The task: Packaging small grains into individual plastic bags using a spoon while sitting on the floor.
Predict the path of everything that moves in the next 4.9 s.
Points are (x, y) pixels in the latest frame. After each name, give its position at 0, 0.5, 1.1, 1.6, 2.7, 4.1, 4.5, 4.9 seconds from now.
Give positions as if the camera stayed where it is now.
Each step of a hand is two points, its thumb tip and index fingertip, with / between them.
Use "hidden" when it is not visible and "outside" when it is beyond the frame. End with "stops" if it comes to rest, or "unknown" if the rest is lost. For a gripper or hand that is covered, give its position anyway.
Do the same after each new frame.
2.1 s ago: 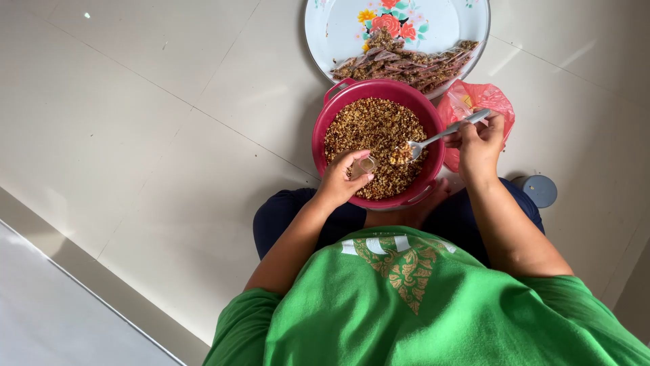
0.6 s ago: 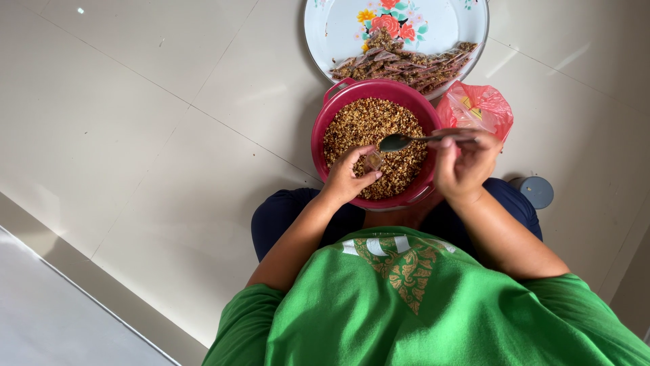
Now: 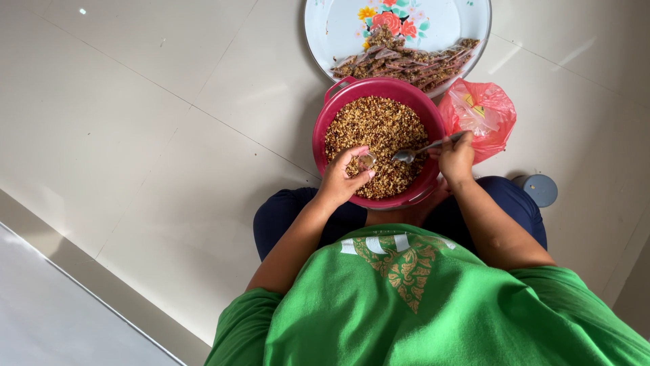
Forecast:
metal spoon: (427, 148) (416, 155) (425, 140) (422, 143) (416, 144) (430, 133) (421, 134) (415, 139)
right hand: (452, 136)/(456, 137) (439, 138)/(439, 136) (462, 121)/(466, 117) (449, 126)/(454, 125) (438, 149)/(438, 149) (462, 119)/(464, 118) (457, 116)/(461, 114) (439, 124)/(443, 123)

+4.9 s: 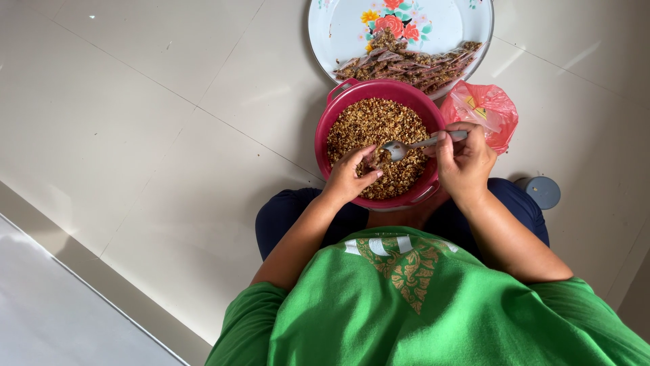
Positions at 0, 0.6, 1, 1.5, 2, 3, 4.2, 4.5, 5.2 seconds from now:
metal spoon: (420, 143) (430, 147) (416, 170) (384, 146) stops
small clear plastic bag: (371, 163) (372, 160) (372, 166) (375, 174) (388, 171) (384, 167) (392, 161) stops
left hand: (379, 173)/(374, 145) (380, 173)/(375, 145) (382, 177)/(376, 149) (384, 183)/(384, 157) (386, 184)/(380, 177) (391, 169)/(392, 159) (387, 154)/(388, 151) (389, 158)/(390, 156) (389, 159)/(389, 163)
right hand: (444, 130)/(449, 128) (439, 154)/(444, 150) (426, 182)/(430, 173) (383, 181)/(386, 177) (405, 170)/(402, 171) (398, 168)/(391, 160) (403, 159)/(403, 157) (401, 161)/(401, 159) (402, 165)/(405, 166)

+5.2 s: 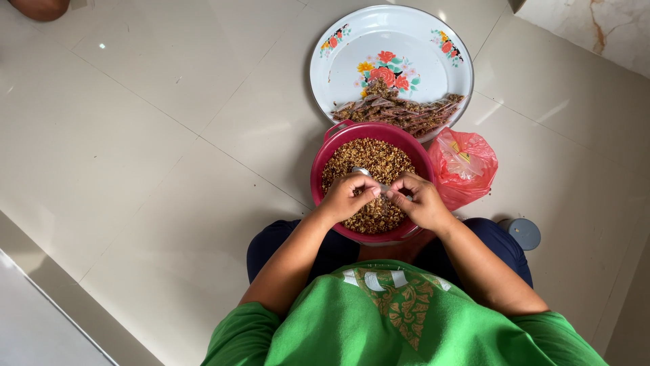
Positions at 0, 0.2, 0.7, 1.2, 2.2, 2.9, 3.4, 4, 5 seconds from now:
small clear plastic bag: (383, 194) (382, 199) (381, 190) (373, 214) (362, 115) (358, 112) hidden hidden hidden
left hand: (378, 189)/(378, 193) (377, 192)/(377, 194) (377, 201)/(376, 193) (372, 221)/(370, 216) (302, 246)/(301, 241) (302, 241)/(302, 238) (304, 226)/(303, 224) (303, 228)/(301, 230) (364, 216)/(366, 207)
right hand: (390, 195)/(393, 196) (387, 196)/(389, 195) (381, 203)/(384, 192) (377, 209)/(379, 207) (369, 116)/(365, 109) (368, 108)/(363, 101) (490, 152)/(488, 149) (458, 167)/(459, 166) (378, 212)/(377, 211)

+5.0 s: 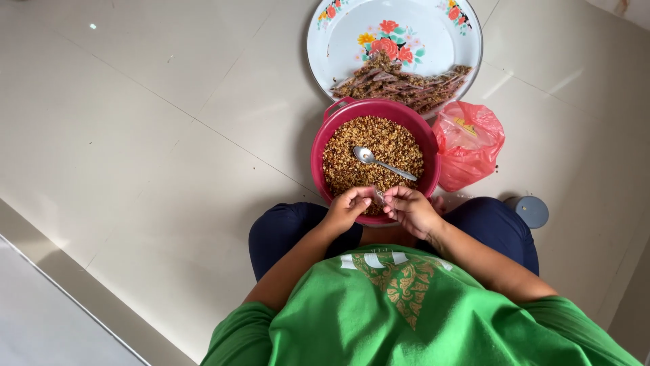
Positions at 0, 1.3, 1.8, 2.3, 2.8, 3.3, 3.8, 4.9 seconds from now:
small clear plastic bag: (379, 198) (383, 203) (372, 206) (372, 203) (375, 197) (372, 197) (380, 190) (358, 185)
left hand: (371, 200)/(373, 189) (374, 212)/(369, 213) (377, 219)/(369, 215) (378, 216)/(370, 213) (376, 212)/(370, 211) (372, 211)/(368, 210) (385, 206)/(385, 172) (368, 195)/(360, 172)
right hand: (386, 196)/(384, 194) (395, 190)/(396, 190) (372, 213)/(375, 211) (374, 208)/(377, 211) (375, 204)/(379, 205) (380, 207)/(384, 196) (385, 195)/(389, 177) (414, 173)/(419, 172)

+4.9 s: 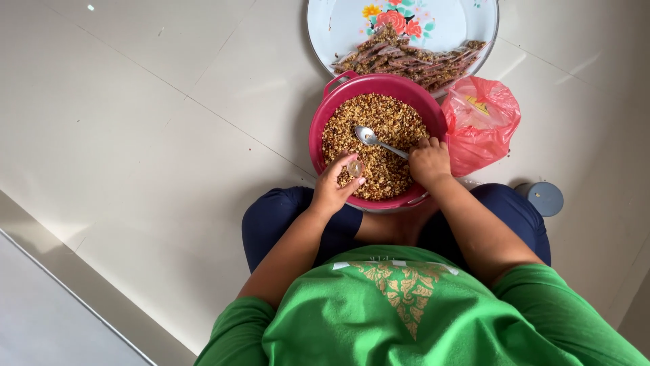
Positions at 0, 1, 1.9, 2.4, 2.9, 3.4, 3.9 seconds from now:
metal spoon: (388, 146) (386, 96) (424, 140) (413, 154) (408, 157) (391, 168) (424, 141)
right hand: (412, 157)/(417, 155) (410, 89)/(407, 90) (453, 128)/(446, 130) (438, 138)/(431, 142) (430, 143)/(425, 146) (400, 162)/(400, 161) (453, 132)/(454, 131)

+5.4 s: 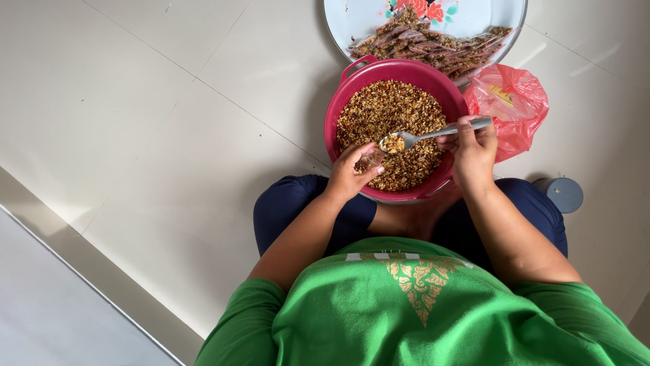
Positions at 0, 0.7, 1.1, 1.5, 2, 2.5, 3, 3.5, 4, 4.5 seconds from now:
metal spoon: (434, 133) (420, 143) (426, 134) (411, 138) (410, 147) (429, 135) (420, 141) (404, 155) (434, 157) (400, 139)
small clear plastic bag: (371, 160) (372, 159) (369, 160) (359, 153) (364, 156) (366, 157) (367, 159) (365, 163) (365, 164) (374, 167)
left hand: (382, 169)/(374, 143) (382, 172)/(374, 146) (381, 169)/(373, 144) (373, 159)/(361, 135) (375, 163)/(364, 137) (377, 167)/(367, 141) (379, 169)/(369, 142) (380, 170)/(372, 144) (379, 171)/(372, 146) (382, 173)/(381, 150)
right hand: (466, 120)/(467, 119) (442, 133)/(445, 132) (454, 133)/(454, 128) (436, 132)/(430, 131) (436, 133)/(429, 135) (464, 122)/(455, 125) (447, 131)/(440, 133) (416, 159)/(414, 155) (446, 166)/(444, 160) (381, 175)/(381, 164)

